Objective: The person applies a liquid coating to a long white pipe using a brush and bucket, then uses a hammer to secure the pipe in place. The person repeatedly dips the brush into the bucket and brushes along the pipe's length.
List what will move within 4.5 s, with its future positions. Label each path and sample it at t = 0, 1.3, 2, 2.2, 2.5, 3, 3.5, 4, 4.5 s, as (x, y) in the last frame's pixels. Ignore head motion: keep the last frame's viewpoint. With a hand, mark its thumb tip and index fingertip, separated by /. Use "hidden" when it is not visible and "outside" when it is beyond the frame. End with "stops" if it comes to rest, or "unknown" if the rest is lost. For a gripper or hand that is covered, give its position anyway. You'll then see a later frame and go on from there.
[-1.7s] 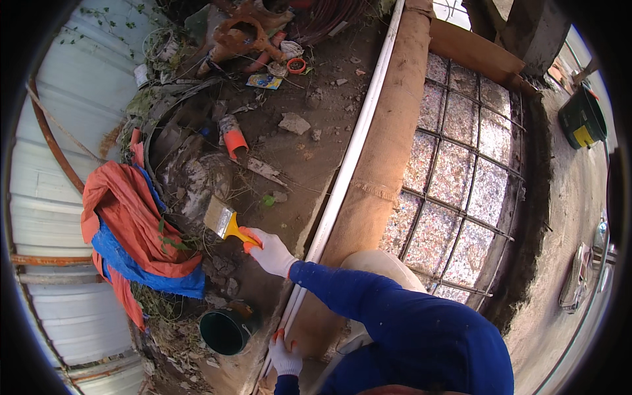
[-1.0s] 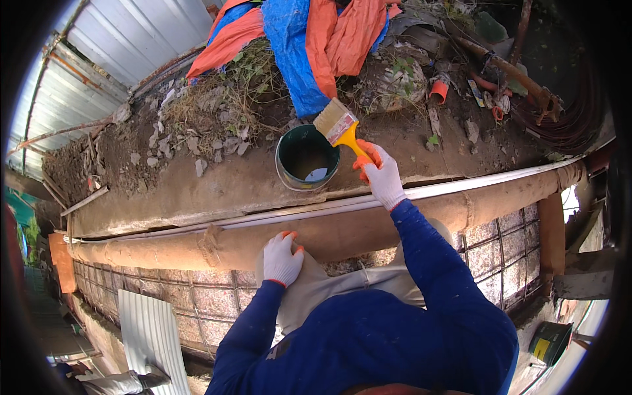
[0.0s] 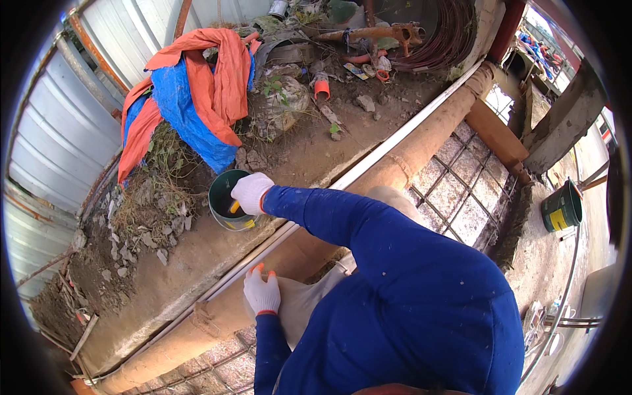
yellow-handled paintbrush: (235, 205) (235, 181) (232, 185) (243, 188) stops
left hand: (271, 274)/(261, 266) (274, 274)/(264, 268) (270, 277)/(262, 271) (269, 282)/(261, 274) (274, 313)/(270, 303) (269, 322)/(274, 317) (388, 209)/(385, 208) (443, 167)/(437, 171) (492, 155)/(489, 159)
right hand: (246, 203)/(244, 201) (265, 189)/(256, 183) (265, 204)/(254, 183) (282, 187)/(277, 164) (355, 189)/(354, 181) (478, 324)/(476, 323) (516, 234)/(509, 233) (529, 299)/(524, 301) (548, 321)/(541, 326)

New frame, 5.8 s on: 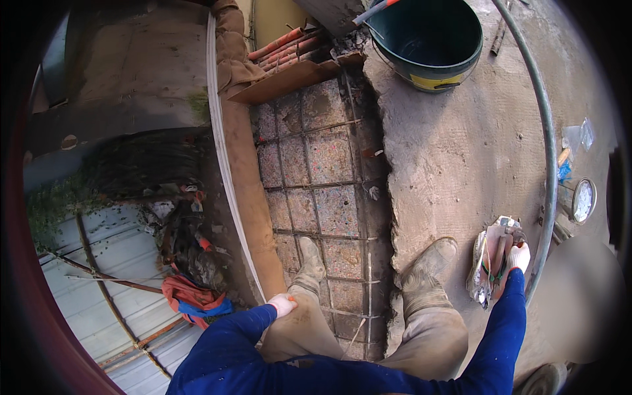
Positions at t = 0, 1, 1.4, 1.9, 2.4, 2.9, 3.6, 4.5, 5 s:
metal claw hammer: (513, 237) (519, 236) (541, 224) (240, 250) (198, 245) (225, 195) (226, 206) (228, 217) (227, 213)
left hand: (296, 305)/(294, 306) (307, 303)/(308, 302) (298, 299)/(301, 297) (251, 271)/(252, 259) (216, 246)/(218, 242) (237, 212)/(234, 205) (247, 241)/(244, 241) (252, 248)/(247, 246) (253, 245)/(250, 244)
right hand: (518, 247)/(519, 245) (518, 238)/(522, 239) (535, 230)/(540, 223) (242, 256)/(236, 241) (182, 266)/(177, 243) (211, 204)/(213, 202) (226, 207)/(225, 208) (227, 217)/(227, 215) (223, 213)/(224, 212)

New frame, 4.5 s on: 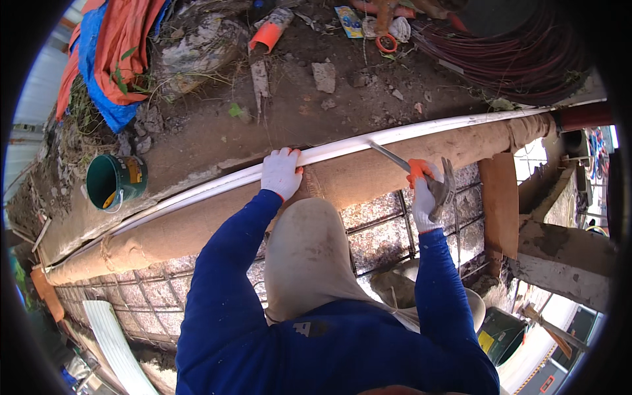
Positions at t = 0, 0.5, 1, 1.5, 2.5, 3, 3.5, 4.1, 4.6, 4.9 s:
metal claw hammer: (417, 173) (423, 170) (425, 169) (464, 172) (448, 161) (499, 163) (475, 158) (461, 158) (485, 158) (502, 170)
left hand: (301, 169)/(299, 155) (302, 166)/(299, 155) (299, 166)/(297, 155) (358, 149)/(364, 123) (369, 148)/(375, 122) (393, 141)/(404, 122) stops
right hand: (417, 170)/(417, 166) (423, 160)/(420, 159) (417, 165)/(420, 165) (471, 166)/(466, 157) (447, 153)/(450, 144) (508, 159)/(505, 153) (474, 145)/(473, 142) (460, 148)/(460, 140) (497, 152)/(493, 147) (509, 158)/(506, 153)

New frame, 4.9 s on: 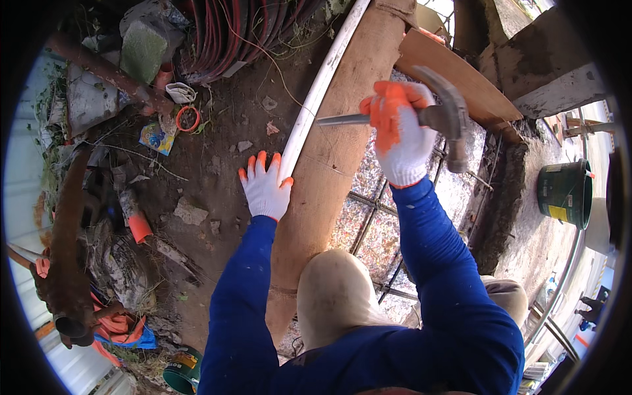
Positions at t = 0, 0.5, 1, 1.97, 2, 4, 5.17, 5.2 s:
metal claw hammer: (400, 118) (355, 139) (494, 190) (498, 268) (498, 268) (386, 255) (381, 264) (378, 261)
left hand: (288, 180)/(276, 156) (286, 179)/(273, 154) (282, 177)/(268, 153) (285, 183)/(278, 158) (286, 182)/(279, 157) (394, 272)/(399, 265) (388, 272)/(392, 266) (386, 271)/(389, 264)
right hand: (393, 90)/(383, 87) (339, 133)/(335, 119) (479, 184)/(482, 151) (493, 270)/(495, 261) (493, 271)/(495, 261) (511, 385)/(521, 382) (493, 335)/(506, 330) (496, 322)/(508, 315)

